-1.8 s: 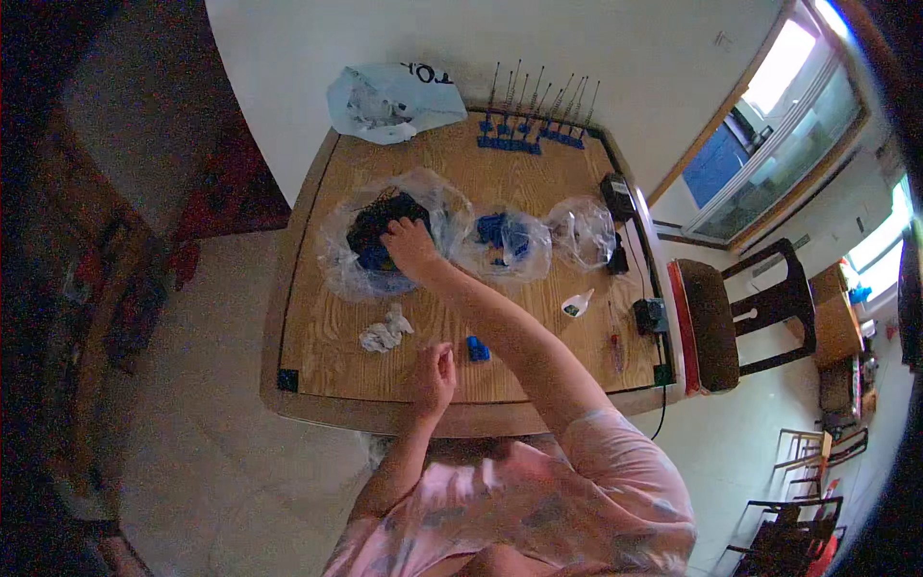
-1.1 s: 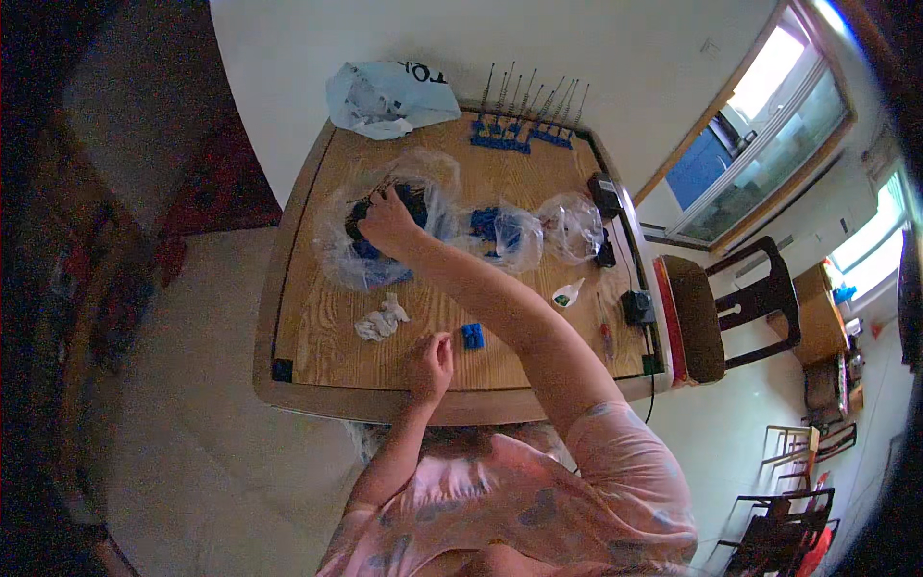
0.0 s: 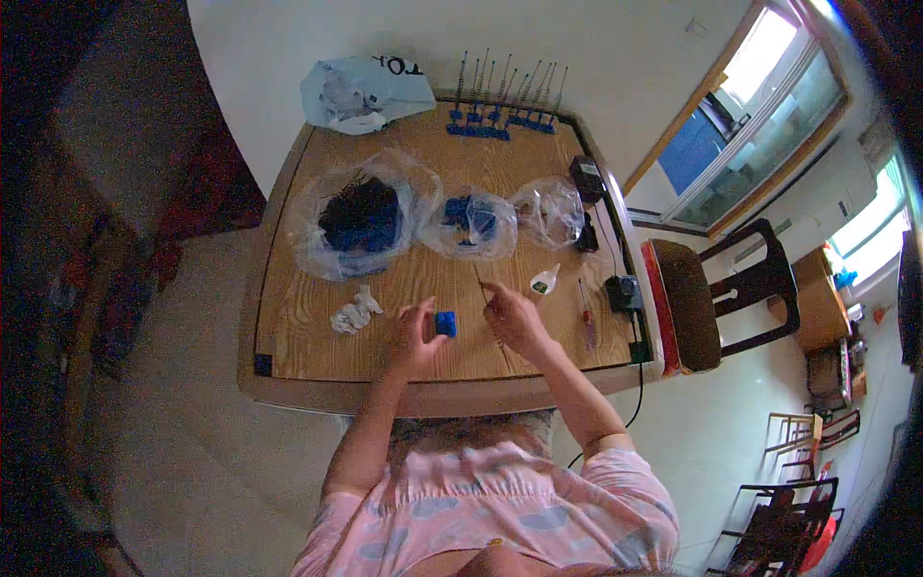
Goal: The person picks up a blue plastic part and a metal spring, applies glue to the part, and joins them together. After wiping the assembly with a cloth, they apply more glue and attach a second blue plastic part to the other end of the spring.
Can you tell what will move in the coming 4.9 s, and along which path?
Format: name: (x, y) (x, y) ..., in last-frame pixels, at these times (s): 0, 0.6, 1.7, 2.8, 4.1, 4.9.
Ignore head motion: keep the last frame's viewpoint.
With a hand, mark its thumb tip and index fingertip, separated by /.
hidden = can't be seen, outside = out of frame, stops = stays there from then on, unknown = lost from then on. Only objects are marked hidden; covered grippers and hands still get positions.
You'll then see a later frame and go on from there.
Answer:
square blue plastic base: (446, 323) (425, 313) stops
tiny blue plastic tip: hidden hidden hidden (451, 367) (431, 364) (420, 363)
left hand: (441, 342)/(431, 299) (435, 326)/(420, 291) (444, 228)/(441, 225) (435, 368)/(441, 367) (426, 367)/(431, 370) (416, 367)/(412, 358)
right hand: (491, 309)/(486, 284) (492, 309)/(493, 289) (530, 318)/(528, 321) (463, 373)/(462, 357) (502, 347)/(510, 328) (548, 286)/(558, 275)

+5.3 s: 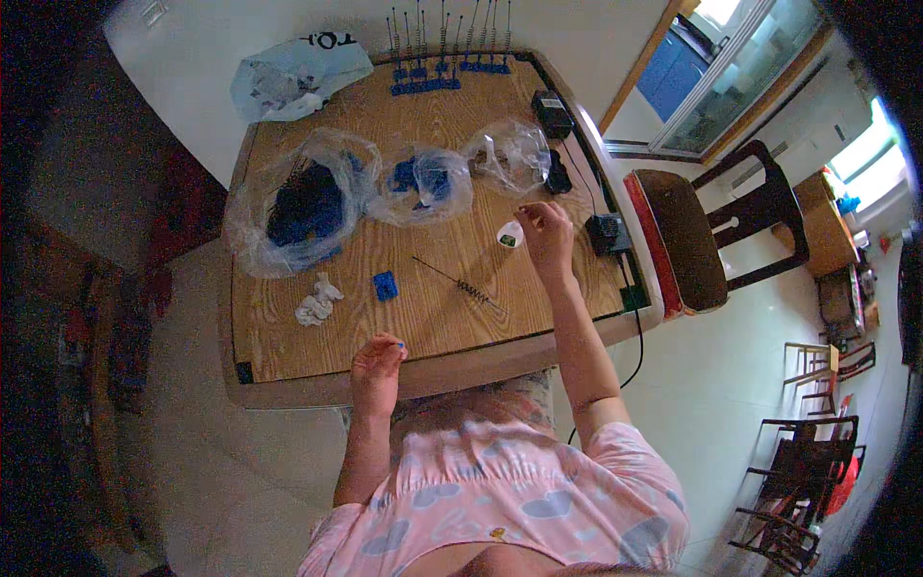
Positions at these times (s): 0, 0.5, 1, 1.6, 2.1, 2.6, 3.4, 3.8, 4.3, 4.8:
tiny blue plastic tip: (401, 346) (405, 340) (409, 344) (437, 338) (438, 334) (442, 330) stops
small white glue bottle: (511, 234) (511, 234) (513, 252) (477, 326) (475, 324) (472, 322) stops
translucent glue bottle cap: (521, 211) hidden hidden (512, 276) (512, 276) (512, 276) (512, 276) (512, 276) (512, 276) hidden
left hand: (395, 351)/(392, 344) (394, 345)/(393, 340) (397, 349)/(398, 345) (426, 342)/(428, 337) (427, 337)/(428, 332) (429, 334)/(432, 332) stops
right hand: (523, 214)/(530, 208) (524, 271)/(529, 258) (514, 259)/(513, 243) (501, 332)/(488, 314) (500, 329)/(487, 312) stops

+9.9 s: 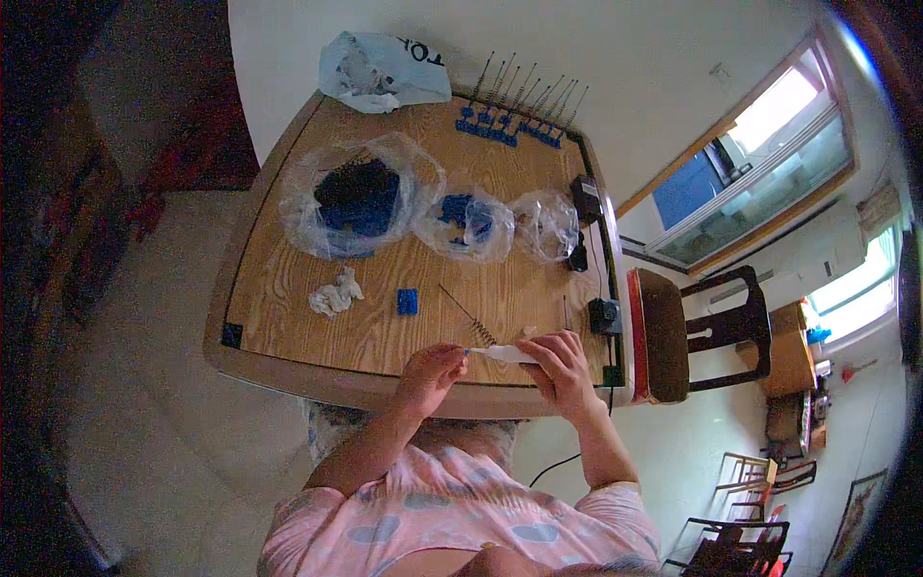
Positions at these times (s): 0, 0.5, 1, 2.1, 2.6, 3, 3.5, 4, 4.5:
tiny blue plastic tip: (467, 351) (467, 351) (468, 353) (469, 355) (469, 354) (465, 351) (439, 348) (432, 349) (438, 339)
small white glue bottle: (509, 353) (504, 355) (504, 355) (506, 357) (505, 357) (520, 350) (511, 281) stops
left hand: (453, 356)/(458, 354) (454, 356)/(457, 352) (455, 356)/(459, 352) (455, 357)/(460, 354) (457, 357)/(461, 354) (449, 354)/(456, 355) (429, 350)/(438, 359) (419, 350)/(427, 357) (429, 341)/(436, 352)
right hand: (530, 369)/(522, 339) (528, 370)/(518, 341) (527, 368)/(518, 343) (528, 369)/(518, 345) (530, 370)/(518, 347) (531, 358)/(535, 337) (509, 287)/(521, 263) (495, 313)/(482, 299) (492, 333)/(487, 323)

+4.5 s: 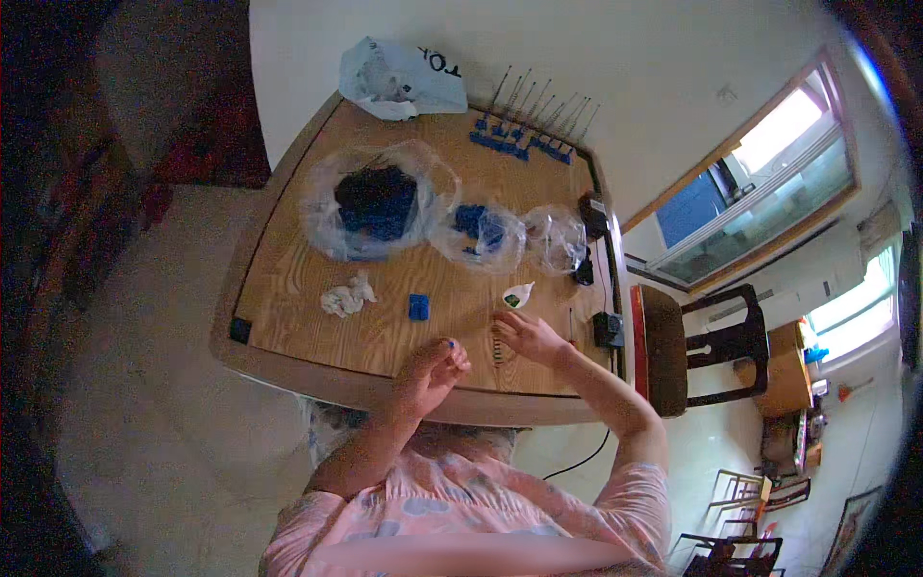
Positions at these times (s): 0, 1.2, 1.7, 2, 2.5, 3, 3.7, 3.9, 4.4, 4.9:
black metal spring rod: (498, 346) (593, 420) (593, 422) (614, 384) (606, 348) (610, 414) (595, 428) (595, 428) (598, 428) (613, 385)
tiny blue plastic tip: (450, 343) (533, 355) (533, 356) (528, 356) (527, 359) (528, 351) (527, 354) (527, 355) stops
left hand: (441, 345)/(447, 357) (523, 355)/(525, 354) (521, 356)/(524, 355) (519, 357)/(522, 356) (518, 359)/(523, 358) (515, 353)/(519, 356) (516, 355)/(519, 353) (517, 356)/(521, 354) (515, 356)/(519, 356) (512, 361)/(514, 358)
right hand: (499, 341)/(495, 331) (569, 396)/(576, 396) (568, 396)/(572, 397) (580, 375)/(582, 371) (567, 365)/(565, 354) (567, 389)/(570, 375) (557, 401)/(563, 390) (557, 400)/(563, 389) (558, 398)/(563, 387) (568, 377)/(568, 368)

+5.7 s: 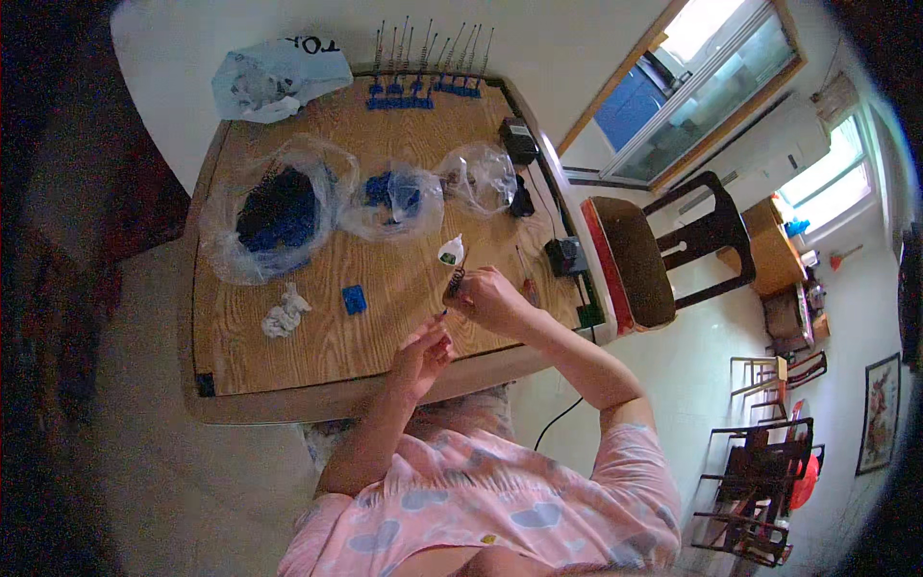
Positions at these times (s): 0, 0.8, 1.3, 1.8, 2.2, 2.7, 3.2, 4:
black metal spring rod: (456, 283) (517, 306) (529, 376) (527, 378) (526, 378) (527, 354) (510, 322) (435, 296)
left hand: (438, 329)/(445, 317) (436, 326)/(438, 327) (434, 325)/(435, 325) (435, 324)/(437, 324) (435, 324)/(437, 325) (436, 326)/(437, 323) (434, 322)/(439, 323) (411, 331)/(426, 322)
right hand: (453, 304)/(457, 298) (476, 322)/(476, 315) (489, 347)/(480, 339) (490, 353)/(481, 345) (484, 357)/(478, 343) (484, 340)/(480, 332) (474, 325)/(473, 317) (433, 309)/(435, 308)

